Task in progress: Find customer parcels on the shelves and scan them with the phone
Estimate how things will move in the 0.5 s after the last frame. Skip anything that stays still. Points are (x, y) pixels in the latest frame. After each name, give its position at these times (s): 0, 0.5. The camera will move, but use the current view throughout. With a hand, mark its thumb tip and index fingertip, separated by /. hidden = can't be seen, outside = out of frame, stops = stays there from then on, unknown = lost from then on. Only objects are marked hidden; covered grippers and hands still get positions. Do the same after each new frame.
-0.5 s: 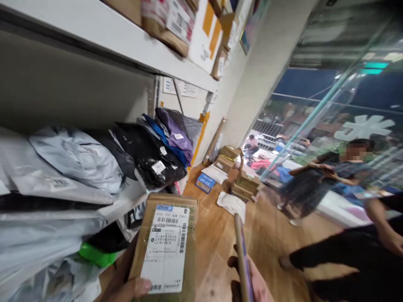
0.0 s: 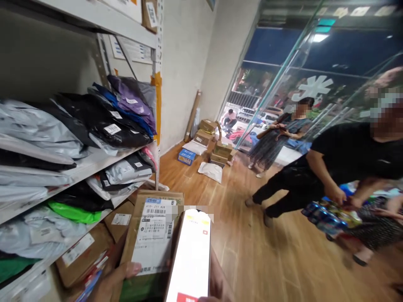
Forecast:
smartphone: (191, 258) (208, 300)
right hand: outside/(192, 230) outside/(212, 257)

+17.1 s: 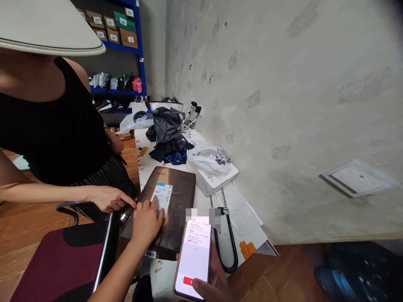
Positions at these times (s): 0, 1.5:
smartphone: (195, 258) (192, 246)
left hand: (160, 208)/(155, 198) (177, 216)/(179, 209)
right hand: (198, 282)/(196, 237) (189, 275)/(193, 229)

